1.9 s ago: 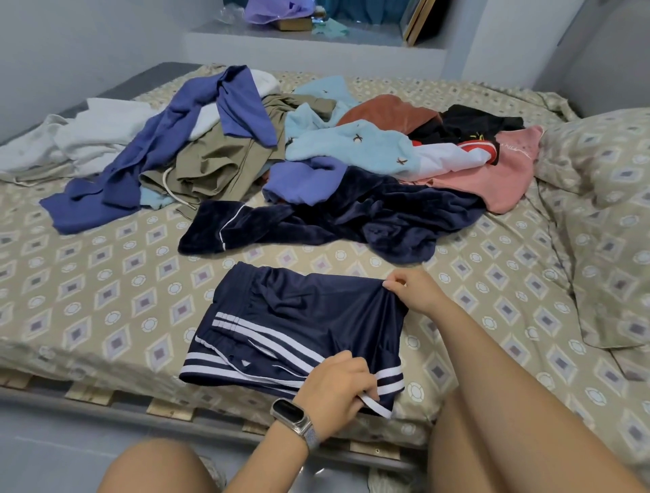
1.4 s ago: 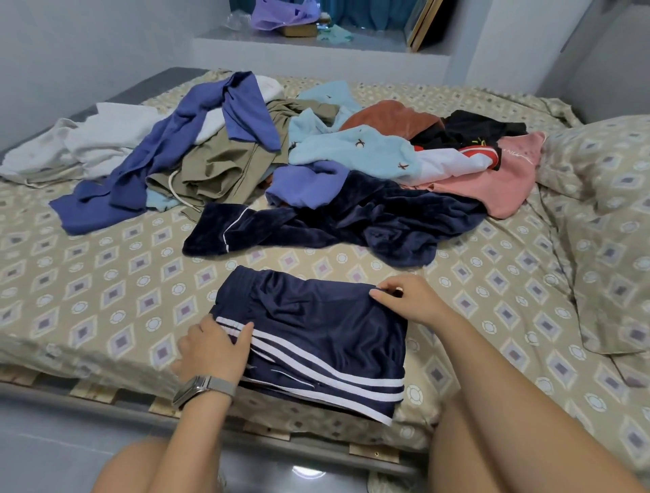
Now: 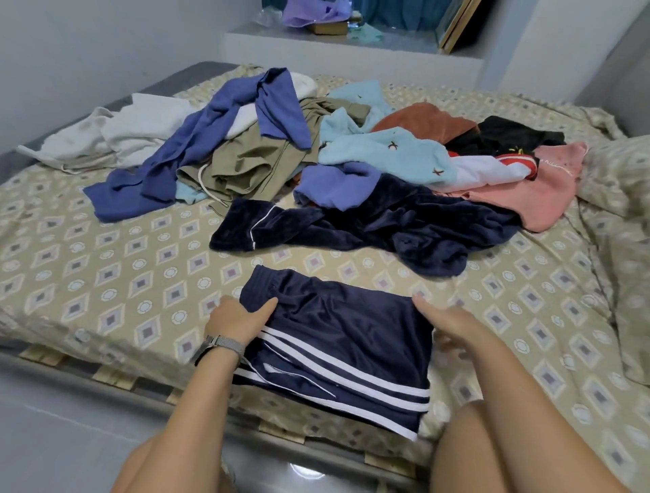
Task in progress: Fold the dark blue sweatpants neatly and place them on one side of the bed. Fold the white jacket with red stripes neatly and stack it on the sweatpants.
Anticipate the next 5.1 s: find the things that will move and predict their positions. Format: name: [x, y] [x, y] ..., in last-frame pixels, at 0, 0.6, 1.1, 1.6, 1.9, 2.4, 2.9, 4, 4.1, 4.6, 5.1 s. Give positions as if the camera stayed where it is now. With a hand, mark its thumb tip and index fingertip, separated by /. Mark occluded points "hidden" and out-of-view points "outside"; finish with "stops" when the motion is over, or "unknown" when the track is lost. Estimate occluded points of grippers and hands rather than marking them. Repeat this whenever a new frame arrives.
dark blue sweatpants with white stripes: [337, 344] [311, 338] [154, 210] outside outside outside outside outside stops
white jacket with red stripes: [122, 130] [122, 130] [122, 130] [122, 130] [122, 130] [122, 130] [122, 130] [122, 130] [122, 130] [64, 69] outside
left hand: [276, 298]/[251, 320] [237, 309]/[227, 305] [75, 207]/[66, 221] outside outside outside outside outside outside outside outside
right hand: [412, 297]/[433, 320] [390, 299]/[387, 293] [232, 194]/[249, 185] outside outside outside outside [82, 159]/[88, 130] [113, 150]/[122, 140] [71, 29]/[73, 40] outside

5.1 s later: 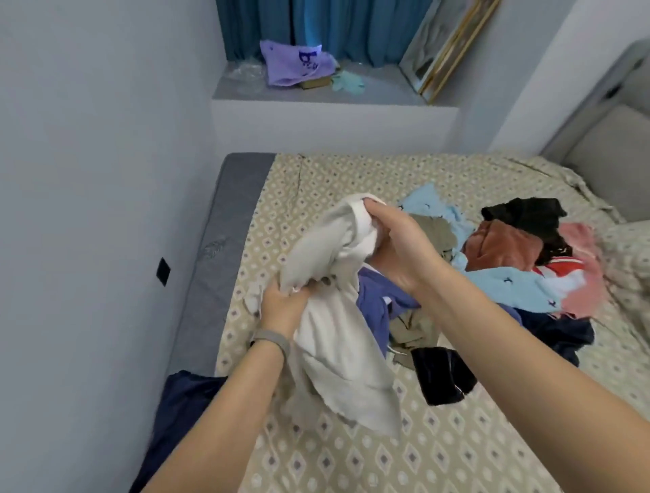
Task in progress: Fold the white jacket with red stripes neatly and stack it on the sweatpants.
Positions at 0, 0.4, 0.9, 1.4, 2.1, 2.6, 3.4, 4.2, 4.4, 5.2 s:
white jacket with red stripes: [330, 305] [327, 222] [421, 277] [627, 340] outside outside outside outside outside outside
left hand: [315, 279]/[304, 269] [319, 120]/[307, 110] [453, 179]/[444, 191] outside outside outside outside outside outside outside
right hand: [359, 207]/[343, 211] [392, 301]/[401, 276] [423, 332]/[498, 286] outside outside outside outside outside outside outside

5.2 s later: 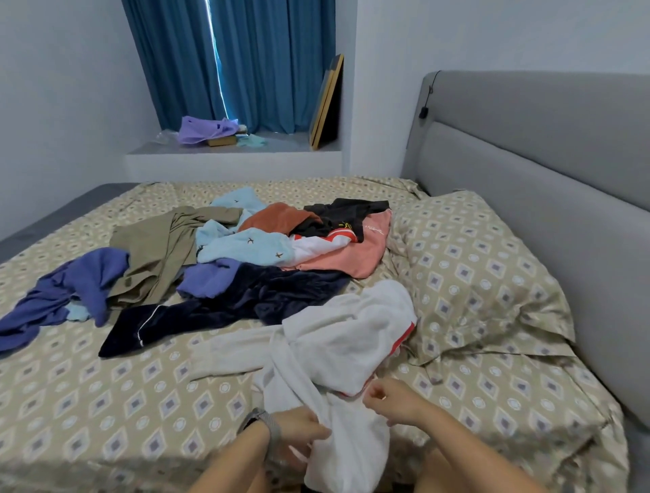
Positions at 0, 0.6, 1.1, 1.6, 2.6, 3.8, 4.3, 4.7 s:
white jacket with red stripes: [330, 361] [343, 347] [321, 305] [264, 348] [310, 333] [333, 341] [360, 342] [372, 338]
left hand: [327, 428]/[322, 440] [334, 349]/[325, 304] [265, 228]/[280, 231] [189, 268]/[206, 270] [306, 359]/[279, 345] [288, 339]/[303, 335] [324, 314]/[320, 324] [344, 320]/[340, 315]
right hand: [368, 398]/[372, 408] [384, 323]/[381, 327] [359, 265]/[356, 248] [336, 317]/[329, 314] [346, 343]/[356, 341] [332, 305]/[325, 293] [397, 292]/[395, 296] [383, 303]/[393, 301]

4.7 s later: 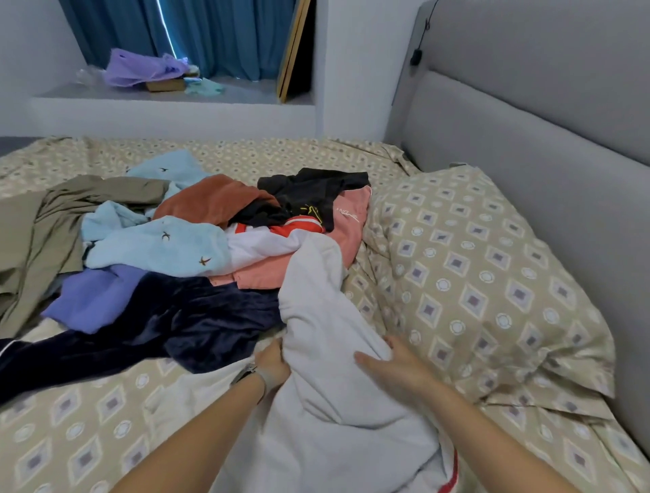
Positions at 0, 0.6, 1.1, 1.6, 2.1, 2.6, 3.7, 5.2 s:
white jacket with red stripes: [335, 396] [326, 389] [302, 436] [261, 470] outside outside outside [224, 278]
left hand: [297, 360]/[294, 348] [68, 309]/[58, 314] [211, 421]/[191, 390] [215, 313]/[221, 324] [97, 379]/[116, 368] outside/[31, 370] [34, 418]/[50, 351] [114, 121]/[103, 75]
right hand: [352, 354]/[368, 341] [440, 289]/[432, 291] [383, 422]/[420, 387] [270, 321]/[272, 288] [244, 405]/[242, 405] [129, 430]/[162, 418] [212, 369]/[216, 338] [276, 134]/[295, 92]

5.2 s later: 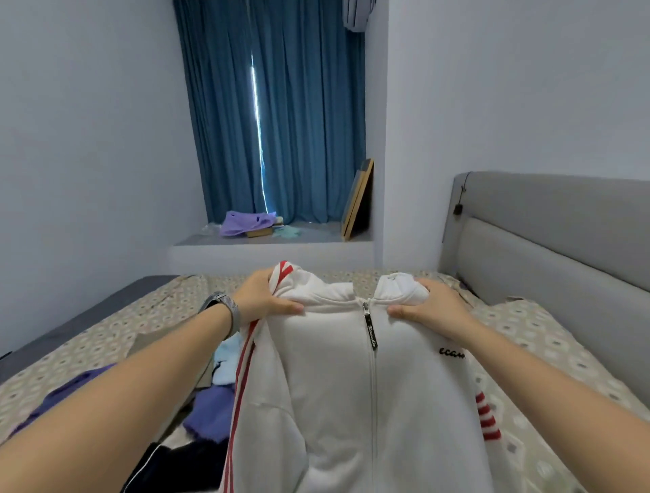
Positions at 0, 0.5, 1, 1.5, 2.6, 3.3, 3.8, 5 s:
white jacket with red stripes: [361, 401] [359, 442] [365, 484] outside outside outside outside outside
left hand: [307, 309]/[298, 283] [309, 379]/[285, 351] [323, 446]/[323, 413] outside outside outside outside outside
right hand: [387, 313]/[395, 289] [379, 398]/[391, 358] [400, 457]/[404, 433] outside outside outside outside outside

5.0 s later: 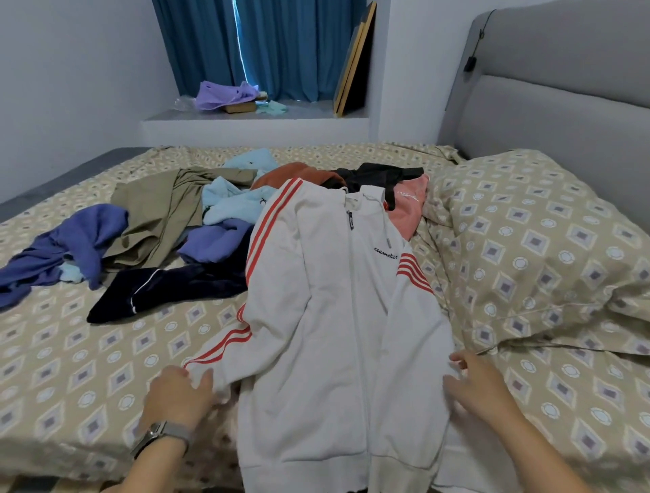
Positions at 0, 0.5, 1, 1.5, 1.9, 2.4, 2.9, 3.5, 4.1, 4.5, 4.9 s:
white jacket with red stripes: [345, 335] [342, 326] [340, 320] [341, 315] [344, 326] [345, 321] [345, 317] [352, 322] [348, 310] [347, 316] [350, 333]
left hand: [211, 363]/[197, 382] [209, 364]/[201, 364] [336, 436]/[351, 428] [279, 401]/[305, 380] [292, 356]/[292, 369] [298, 299]/[301, 297] [288, 316]/[293, 307] [297, 297]/[300, 298] [268, 282]/[269, 272] [283, 300]/[287, 303] [316, 360]/[294, 382]
right hand: [444, 380]/[448, 362] [369, 380]/[381, 394] [393, 341]/[403, 347] [344, 368]/[359, 386] [423, 353]/[433, 374] [384, 380]/[404, 330] [401, 366]/[430, 342] [416, 413]/[424, 400] [411, 310]/[418, 305] [414, 321]/[415, 311] [416, 381]/[428, 386]

